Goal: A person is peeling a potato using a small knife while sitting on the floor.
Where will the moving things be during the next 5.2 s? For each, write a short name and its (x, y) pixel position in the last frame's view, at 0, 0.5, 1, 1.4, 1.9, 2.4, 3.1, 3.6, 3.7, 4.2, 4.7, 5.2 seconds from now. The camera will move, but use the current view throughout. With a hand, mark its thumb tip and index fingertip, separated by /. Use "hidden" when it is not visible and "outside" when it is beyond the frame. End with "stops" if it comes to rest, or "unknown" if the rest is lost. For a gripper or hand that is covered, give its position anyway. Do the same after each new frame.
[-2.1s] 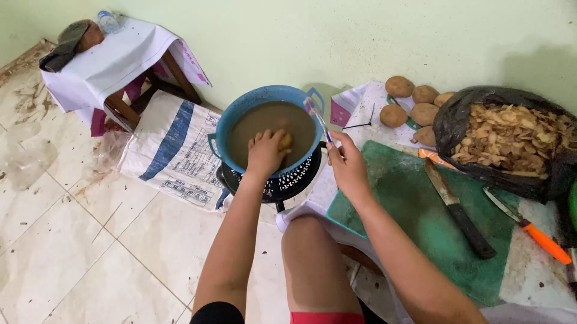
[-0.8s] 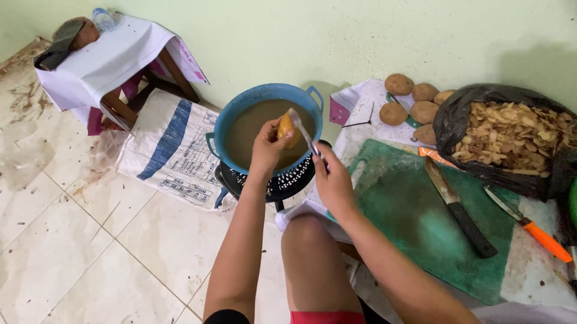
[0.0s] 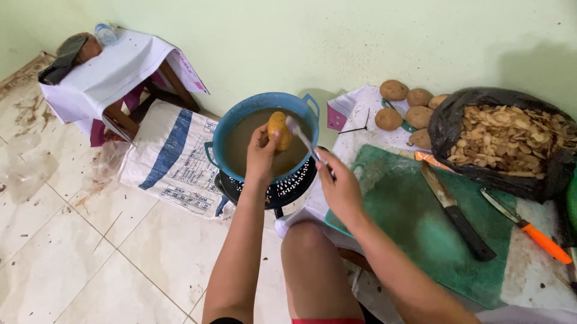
oblong yellow potato: (279, 131) (276, 133) (274, 136) (277, 134) (280, 135) (282, 143) (276, 145) (268, 143) (274, 143) stops
purple toothbrush: (309, 146) (310, 146) (303, 143) (302, 125) (311, 127) (310, 127) (300, 151) (297, 155) (294, 158) (296, 155) (300, 158) (304, 158)
left hand: (278, 130)/(272, 122) (265, 126)/(266, 122) (260, 128)/(266, 128) (261, 125)/(270, 125) (261, 123)/(275, 125) (267, 128)/(278, 131) (263, 130)/(272, 126) (255, 129)/(269, 133) (259, 128)/(274, 133) (254, 128)/(271, 126) (257, 127)/(272, 129) (256, 129)/(277, 129)
right hand: (319, 164)/(315, 150) (321, 166)/(317, 150) (315, 161)/(310, 146) (314, 143)/(310, 129) (323, 142)/(318, 127) (320, 142)/(315, 128) (312, 163)/(307, 150) (307, 173)/(304, 157) (305, 171)/(299, 158) (307, 171)/(302, 155) (311, 176)/(307, 162) (318, 175)/(314, 160)

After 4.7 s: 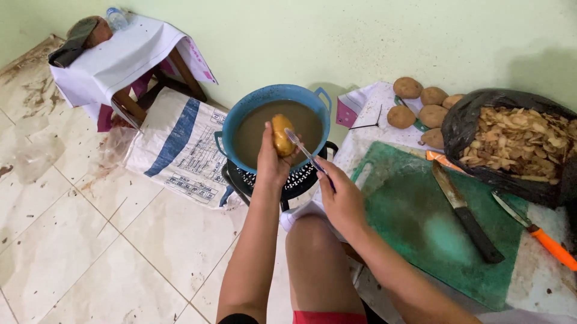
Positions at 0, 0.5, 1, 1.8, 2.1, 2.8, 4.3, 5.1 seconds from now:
oblong yellow potato: (282, 135) (285, 137) (288, 140) (293, 143) (295, 145) (292, 146) (289, 136) (293, 144)
purple toothbrush: (308, 156) (312, 155) (314, 157) (319, 136) (317, 153) (321, 139) (315, 129) (307, 155)
left hand: (265, 121)/(279, 124) (264, 124)/(285, 125) (277, 124)/(283, 123) (278, 126)/(284, 127) (282, 128)/(292, 125) (279, 128)/(286, 128) (269, 118)/(288, 124) (273, 125)/(292, 127)
right hand: (319, 174)/(315, 160) (326, 173)/(321, 158) (326, 174)/(321, 161) (330, 153)/(326, 138) (328, 171)/(324, 156) (330, 155)/(326, 142) (324, 149)/(320, 133) (317, 171)/(312, 156)

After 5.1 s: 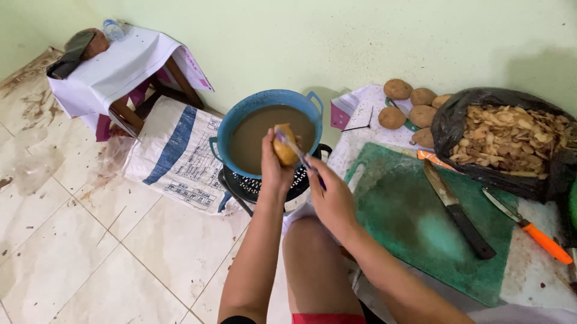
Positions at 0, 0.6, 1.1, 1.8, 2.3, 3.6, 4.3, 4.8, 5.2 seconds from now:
purple toothbrush: (299, 155) (302, 152) (305, 149) (301, 140) (306, 139) (306, 141) (310, 135) (318, 136) (317, 131)
left hand: (266, 127)/(284, 129) (263, 128)/(281, 128) (265, 128)/(282, 129) (260, 127)/(278, 131) (265, 135)/(270, 123) (297, 149)/(281, 125) (288, 141)/(276, 127) (280, 136)/(284, 125) (281, 135)/(284, 124)
right hand: (310, 170)/(305, 156) (310, 172)/(307, 158) (315, 166)/(310, 154) (314, 156)/(307, 141) (316, 156)/(312, 142) (316, 154)/(311, 143) (319, 152)/(315, 140) (327, 152)/(325, 141) (327, 149)/(323, 136)

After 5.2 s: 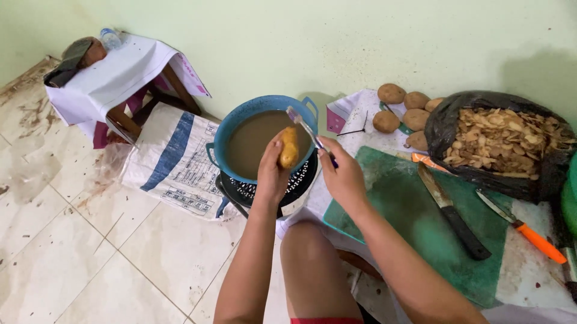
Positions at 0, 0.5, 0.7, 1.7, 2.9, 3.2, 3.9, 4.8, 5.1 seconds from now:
oblong yellow potato: (288, 147) (282, 145) (280, 145) (284, 152) (285, 152) (292, 151) (271, 140) (272, 151) (265, 140)
purple toothbrush: (313, 136) (313, 143) (305, 159) (312, 146) (309, 155) (320, 142) (352, 158) (298, 150) (306, 148)
left hand: (278, 140)/(281, 129) (283, 146)/(275, 131) (283, 147)/(272, 131) (298, 164)/(279, 137) (287, 165)/(281, 146) (287, 164)/(291, 153) (280, 142)/(263, 135) (272, 156)/(268, 148) (262, 130)/(259, 137)
right hand: (323, 153)/(319, 141) (324, 160)/(319, 148) (317, 172)/(312, 157) (324, 159)/(318, 149) (321, 172)/(315, 158) (330, 157)/(326, 145) (360, 176)/(358, 162) (311, 157)/(306, 146) (319, 152)/(311, 147)

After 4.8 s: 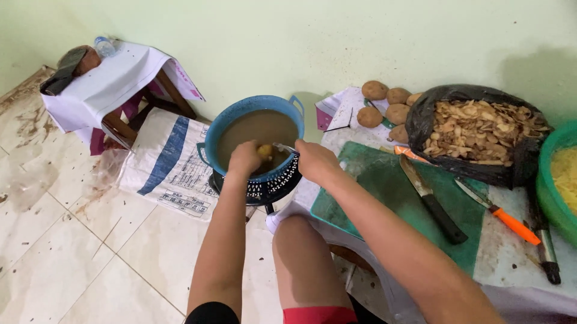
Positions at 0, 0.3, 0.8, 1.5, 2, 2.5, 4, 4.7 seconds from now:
oblong yellow potato: (265, 151) (258, 140) (254, 146) (257, 149) (265, 140) (389, 203) (401, 213) (382, 197)
purple toothbrush: (288, 148) (296, 146) (301, 148) (315, 146) (331, 151) stops
orange-handled peeler: (495, 210) (495, 210) (495, 210) (495, 210) (495, 210) (497, 222) (483, 227) (504, 244)
black-handled knife: (430, 199) (430, 199) (430, 199) (430, 199) (430, 199) (430, 199) (438, 208) (469, 210)
left hand: (265, 156)/(261, 149) (254, 131)/(251, 138) (253, 144)/(244, 143) (255, 146)/(249, 146) (268, 141)/(256, 137) (390, 201)/(383, 194) (409, 228)/(396, 199) (371, 194)/(379, 185)
right hand: (302, 155)/(297, 145) (309, 150)/(302, 146) (317, 162)/(312, 156) (332, 154)/(326, 148) (441, 192)/(440, 179) (490, 239)/(500, 219) (466, 239)/(489, 216) (497, 255)/(517, 248)

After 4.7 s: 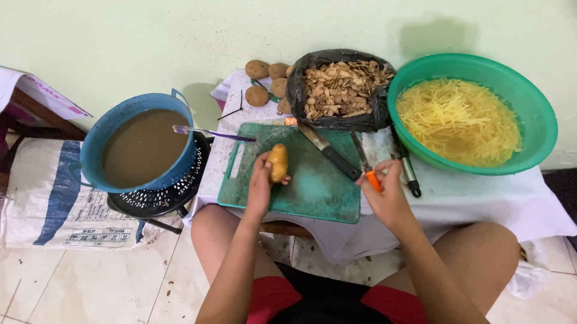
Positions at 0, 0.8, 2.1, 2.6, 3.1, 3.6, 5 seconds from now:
oblong yellow potato: (278, 163) (296, 170) (295, 174) (300, 171) (300, 171) (299, 170) (306, 180)
orange-handled peeler: (367, 169) (341, 197) (340, 197) (336, 195) (327, 197) (327, 194) (340, 189)
left hand: (267, 164)/(273, 153) (285, 163)/(295, 159) (285, 163)/(298, 165) (290, 158)/(301, 157) (286, 157)/(299, 161) (286, 160)/(295, 156) (297, 174)/(303, 163)
right hand: (366, 180)/(377, 170) (345, 199)/(346, 191) (344, 207)/(346, 193) (339, 208)/(337, 191) (330, 206)/(330, 193) (328, 201)/(328, 190) (339, 196)/(342, 190)

